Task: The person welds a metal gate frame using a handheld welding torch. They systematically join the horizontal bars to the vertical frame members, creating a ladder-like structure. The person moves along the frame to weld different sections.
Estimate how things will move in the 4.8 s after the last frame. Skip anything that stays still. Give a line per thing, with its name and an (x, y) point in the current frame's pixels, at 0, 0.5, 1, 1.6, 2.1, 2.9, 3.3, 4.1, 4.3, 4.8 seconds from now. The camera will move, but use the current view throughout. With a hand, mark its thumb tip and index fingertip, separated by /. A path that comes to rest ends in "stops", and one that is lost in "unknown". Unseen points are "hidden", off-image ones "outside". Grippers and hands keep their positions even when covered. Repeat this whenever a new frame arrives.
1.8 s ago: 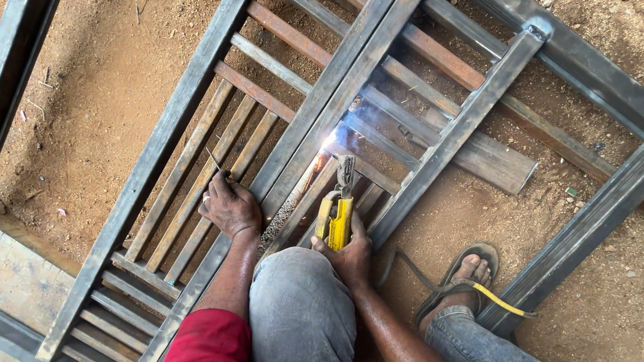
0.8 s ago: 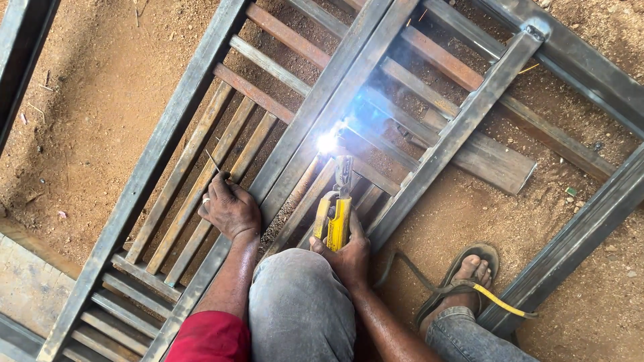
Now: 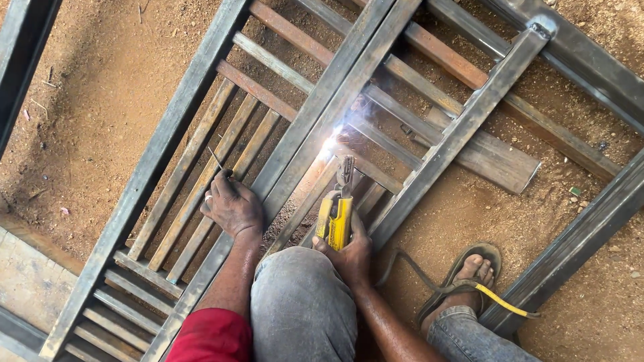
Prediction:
yellow welding electrode holder: (339, 209) (338, 208) (339, 207) (338, 207) (339, 207) (340, 202) (359, 202) outside (517, 15) (315, 70)
short welding rod stub: (216, 159) (215, 158) (216, 159) (215, 158) (216, 159) (216, 157) (214, 160) (170, 132) (114, 65) hidden
left hand: (235, 181)/(229, 173) (235, 179)/(229, 171) (234, 181)/(226, 171) (233, 180)/(226, 170) (234, 179)/(227, 170) (234, 178)/(226, 169) (233, 174)/(227, 167) (200, 156)/(188, 145) (144, 86)/(130, 71) (198, 33)/(201, 26)
right hand: (315, 238)/(343, 202) (313, 238)/(347, 202) (314, 238)/(348, 200) (313, 237)/(341, 200) (314, 236)/(343, 201) (315, 232)/(345, 197) (341, 216)/(359, 182) outside (486, 73)/(492, 39) (280, 82)/(319, 69)

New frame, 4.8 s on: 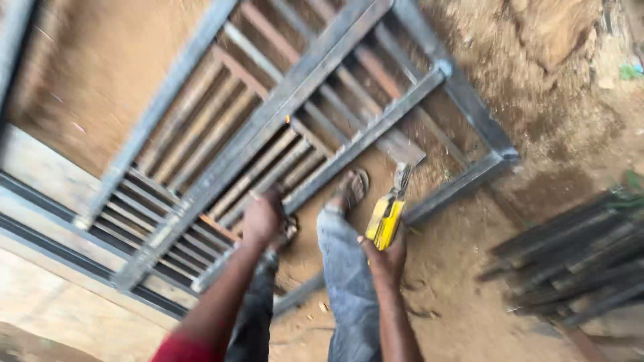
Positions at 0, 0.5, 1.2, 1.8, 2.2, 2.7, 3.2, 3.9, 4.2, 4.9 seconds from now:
yellow welding electrode holder: (388, 211) (372, 185) (347, 93) (351, 90) (347, 87) (344, 83) (344, 87) (348, 91) stops
left hand: (277, 187)/(277, 177) (295, 245)/(300, 238) (285, 284)/(286, 284) (304, 300)/(298, 298) (309, 300)/(302, 298) (310, 301)/(302, 296) (312, 297)/(304, 293) (296, 249)/(288, 246) (273, 168)/(266, 165) outside
right hand: (360, 229)/(390, 205) (358, 200)/(376, 174) (322, 107)/(359, 90) (322, 100)/(359, 91) (317, 93)/(358, 87) (312, 95)/(360, 80) (311, 98)/(356, 87) (312, 98)/(359, 92) (312, 101)/(356, 92) (310, 100)/(354, 97)

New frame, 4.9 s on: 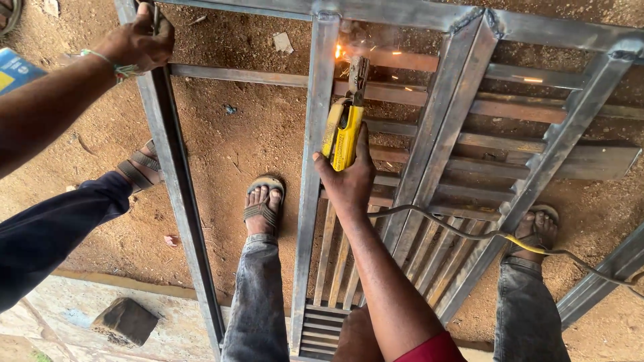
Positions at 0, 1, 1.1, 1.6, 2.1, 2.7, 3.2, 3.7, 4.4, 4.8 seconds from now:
yellow welding electrode holder: (347, 125) (348, 133) (347, 133) (346, 132) (350, 130) (346, 130) (387, 159) (350, 152) (343, 152) (343, 149)
left hand: (140, 29)/(146, 20) (207, 38)/(216, 18) (205, 23)/(212, 2) (190, 35)/outside (184, 34)/(197, 17) (343, 271)/(344, 263) (379, 346)/(381, 340) (387, 351)/(385, 343) (377, 328)/(374, 321) (376, 327)/(372, 320)
right hand: (314, 152)/(360, 120) (318, 159)/(359, 123) (317, 159)/(359, 123) (317, 160)/(356, 124) (322, 160)/(362, 128) (318, 164)/(357, 127) (374, 179)/(378, 155) (325, 181)/(357, 147) (318, 180)/(350, 148) (318, 180)/(354, 148)

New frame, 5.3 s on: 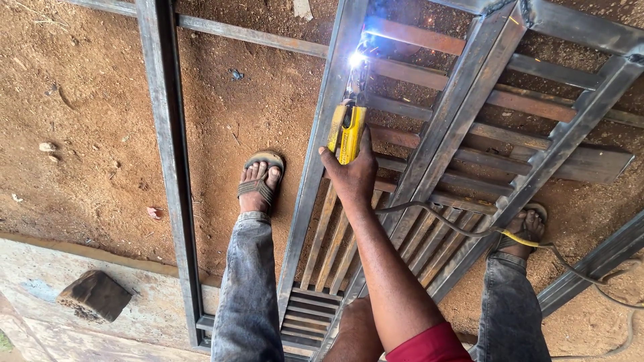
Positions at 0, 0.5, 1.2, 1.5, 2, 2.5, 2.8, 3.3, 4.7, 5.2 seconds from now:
yellow welding electrode holder: (349, 123) (348, 121) (351, 120) (352, 120) (456, 116) (511, 275) (492, 246) (491, 248) (478, 241) (480, 243)
left hand: (370, 299)/(362, 295) (390, 327)/(380, 323) (391, 323)/(380, 322) (389, 322)/(378, 320) (376, 316)/(371, 299) (387, 254)/(382, 239) (381, 240)/(383, 234) (180, 222)/(184, 219) (293, 165)/(292, 151) unknown
right hand: (320, 149)/(353, 122) (318, 151)/(358, 126) (318, 151)/(367, 125) (324, 155)/(347, 132) (434, 147)/(460, 125) (486, 289)/(500, 271) (475, 269)/(493, 256) (471, 272)/(493, 254) (461, 267)/(481, 249) (464, 267)/(487, 246)

